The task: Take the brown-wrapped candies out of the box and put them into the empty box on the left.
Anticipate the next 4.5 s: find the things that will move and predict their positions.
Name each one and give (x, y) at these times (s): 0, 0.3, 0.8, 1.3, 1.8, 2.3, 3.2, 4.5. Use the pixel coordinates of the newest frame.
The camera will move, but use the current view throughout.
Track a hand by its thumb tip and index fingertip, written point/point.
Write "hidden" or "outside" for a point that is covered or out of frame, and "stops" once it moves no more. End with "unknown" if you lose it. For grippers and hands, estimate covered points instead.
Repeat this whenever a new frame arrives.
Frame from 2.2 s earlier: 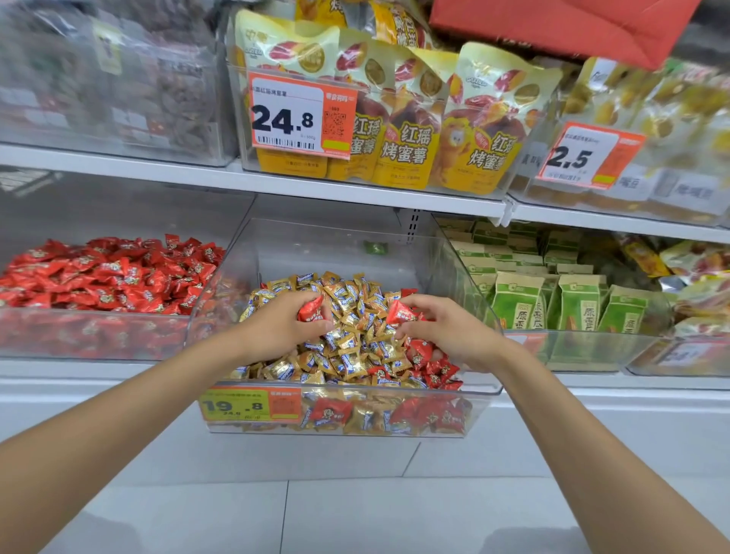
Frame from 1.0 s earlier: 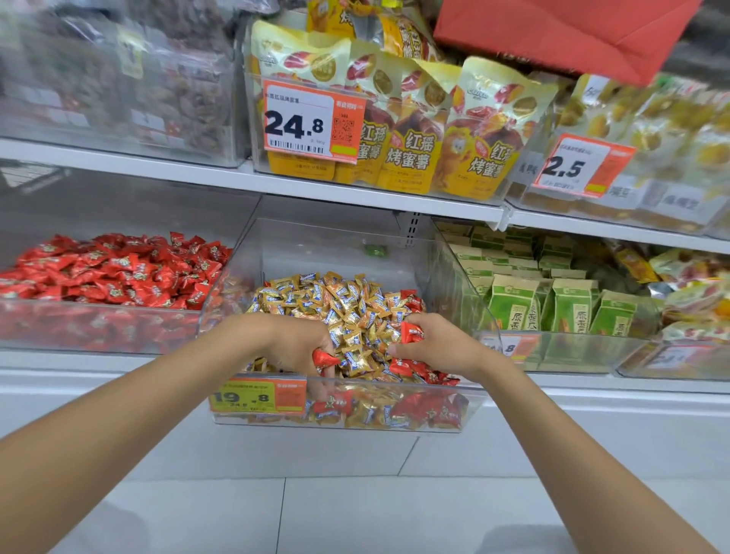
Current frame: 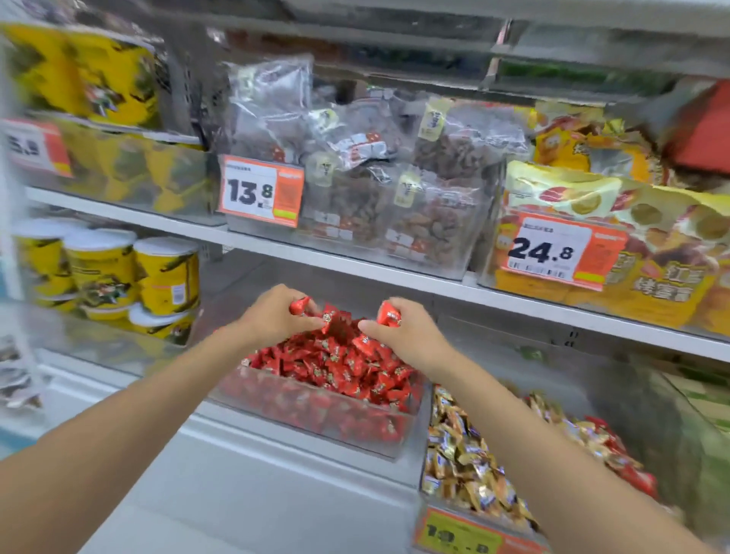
handful of red candies: hidden hidden hidden hidden hidden (629, 445) (523, 468) (511, 439)
handful of red candies: hidden hidden hidden hidden hidden hidden (620, 504) (649, 485)
left hand: (333, 324)/(318, 321) (310, 341)/(309, 312) (662, 523)/(662, 509) outside outside/(667, 488) (661, 467)/(641, 467) (559, 514)/(549, 476) (542, 465)/(516, 454)
right hand: (355, 324)/(377, 325) (361, 333)/(368, 307) outside outside outside outside (611, 539)/(590, 470) (613, 474)/(629, 498)

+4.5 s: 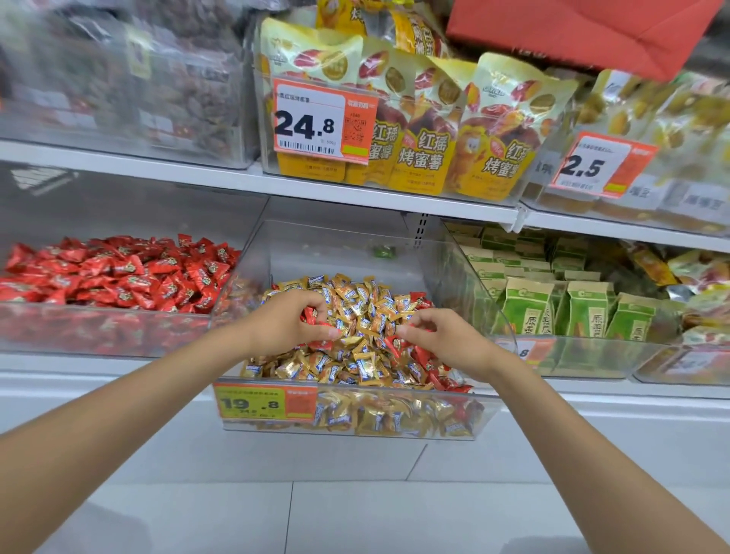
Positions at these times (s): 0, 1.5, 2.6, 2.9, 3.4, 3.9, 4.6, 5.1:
handful of red candies: hidden hidden (421, 304) (414, 304) (401, 305) (347, 304) (360, 312) (354, 323)
handful of red candies: hidden hidden hidden hidden hidden (410, 350) (447, 317) (509, 310)
left hand: (339, 332)/(316, 328) (336, 283)/(342, 278) (432, 321)/(431, 323) (459, 392)/(440, 359) (417, 315)/(403, 315) (365, 307)/(350, 308) (379, 325)/(382, 314) (370, 346)/(376, 334)
right hand: (395, 326)/(407, 342) (462, 306)/(457, 292) (481, 331)/(473, 324) (481, 332)/(472, 323) (476, 329)/(470, 318) (412, 378)/(397, 338) (438, 315)/(423, 307) (503, 303)/(487, 287)

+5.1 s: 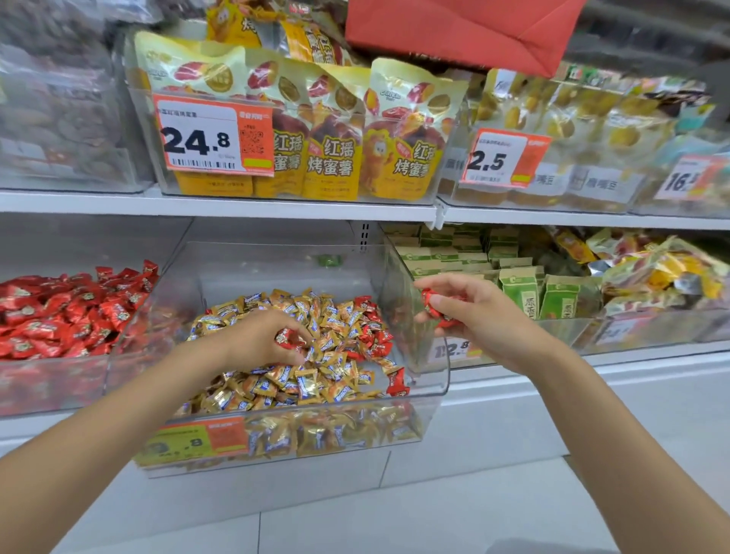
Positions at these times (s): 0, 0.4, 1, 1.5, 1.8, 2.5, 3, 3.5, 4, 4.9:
handful of red candies: (289, 339) (290, 315) (392, 374) (389, 360) (396, 372) (279, 316) (268, 308) (82, 279) hidden hidden
handful of red candies: (435, 306) (459, 309) (474, 330) (463, 328) (458, 331) (361, 331) (354, 328) (258, 299) hidden hidden
left hand: (308, 361)/(314, 348) (317, 328)/(304, 329) (400, 394)/(400, 368) (401, 378)/(395, 382) (412, 391)/(397, 377) (300, 322)/(284, 324) (286, 313)/(273, 308) (115, 283)/(111, 273) (4, 304)/outside (370, 338)/(370, 305)
right hand: (429, 300)/(412, 286) (448, 301)/(435, 274) (461, 324)/(448, 296) (451, 323)/(435, 300) (448, 329)/(431, 305) (354, 341)/(354, 347) (332, 324)/(346, 335) (221, 311)/(235, 307) outside/(29, 258) (399, 329)/(403, 293)

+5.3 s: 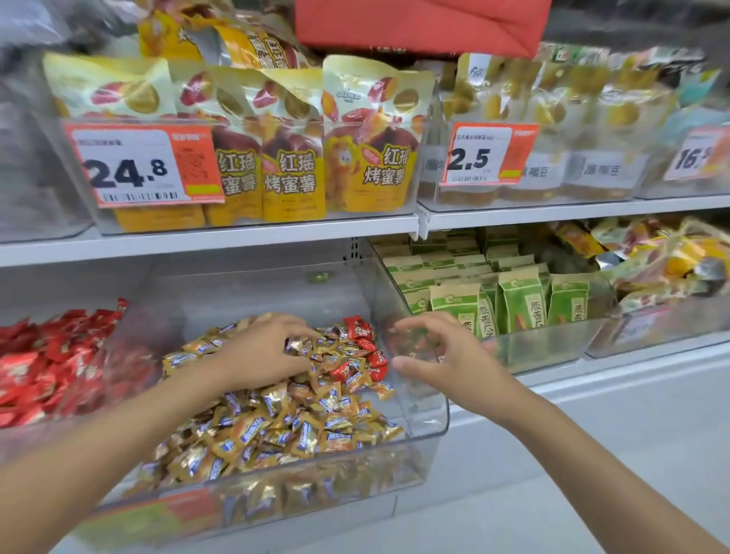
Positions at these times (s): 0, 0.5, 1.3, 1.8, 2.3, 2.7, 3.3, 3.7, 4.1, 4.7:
handful of red candies: hidden (351, 330) (295, 321) (245, 347) (248, 346) (251, 348) (245, 345) stops
handful of red candies: hidden hidden hidden hidden (356, 333) (339, 344) (369, 344) (344, 347) (360, 317) (340, 328)
left hand: (315, 359)/(325, 334) (357, 332)/(350, 333) (323, 324)/(310, 328) (264, 333)/(251, 360) (263, 330)/(257, 346) (265, 333)/(260, 346) stops
right hand: (388, 361)/(390, 325) (388, 360)/(389, 328) (387, 361)/(389, 328) (316, 344)/(338, 323) (367, 337)/(349, 318) (329, 358)/(331, 346) (369, 334)/(352, 332) (327, 368)/(339, 352) (353, 317)/(359, 306) (318, 338)/(338, 329)

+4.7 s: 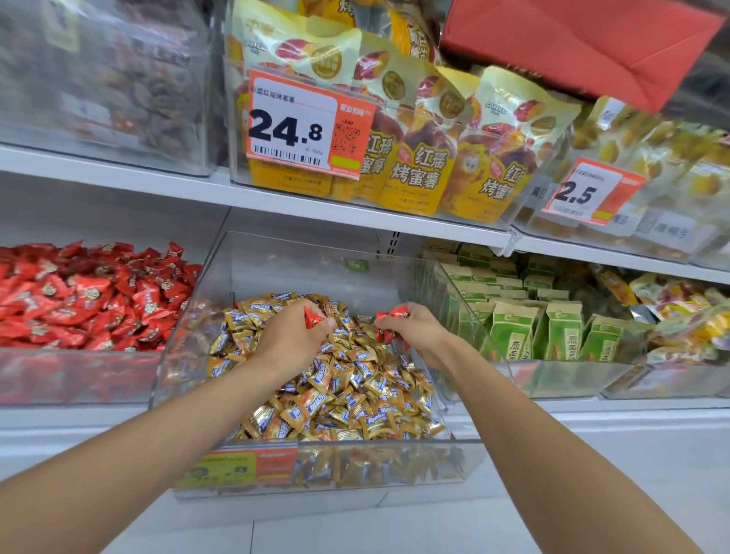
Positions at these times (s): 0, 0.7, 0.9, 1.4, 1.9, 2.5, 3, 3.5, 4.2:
handful of red candies: (314, 318) (125, 272) outside hidden hidden hidden hidden hidden hidden
handful of red candies: (391, 321) (271, 287) (114, 241) hidden hidden hidden hidden hidden hidden
single red-wrapped candy: hidden hidden hidden hidden hidden hidden (259, 320) (299, 303) hidden
left hand: (332, 313)/(325, 325) (140, 274)/(145, 276) outside (162, 283)/(165, 256) (189, 331)/(205, 278) (203, 311)/(204, 270) (186, 309)/(197, 265) (154, 312)/(157, 302) (162, 298)/(170, 278)
right hand: (371, 326)/(386, 321) (250, 291)/(256, 288) (83, 253)/(101, 244) (277, 307)/(269, 294) (280, 369)/(292, 321) (225, 345)/(230, 314) (282, 313)/(277, 299) (282, 300)/(287, 299) (313, 340)/(343, 299)

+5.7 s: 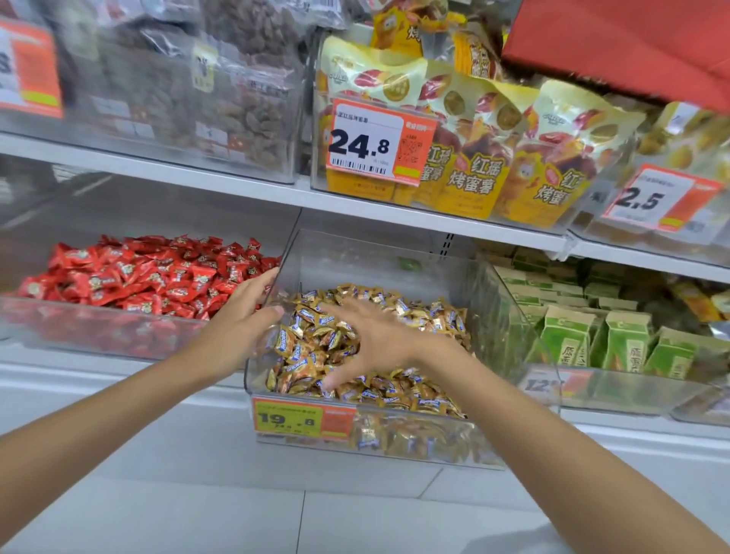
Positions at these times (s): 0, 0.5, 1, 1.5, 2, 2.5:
clear plastic bin of gold-brown candies: (382, 352) (382, 352) (382, 352) (387, 355) (383, 305) (384, 312)
left hand: (282, 307)/(283, 261) (282, 307)/(283, 261) (288, 302)/(286, 266) (324, 425)/(307, 427) (337, 347)/(321, 342) (337, 360)/(338, 330)
right hand: (325, 382)/(319, 303) (366, 307)/(378, 281) (438, 361)/(428, 319) (470, 435)/(474, 440) (449, 357)/(452, 361) (445, 368)/(455, 377)

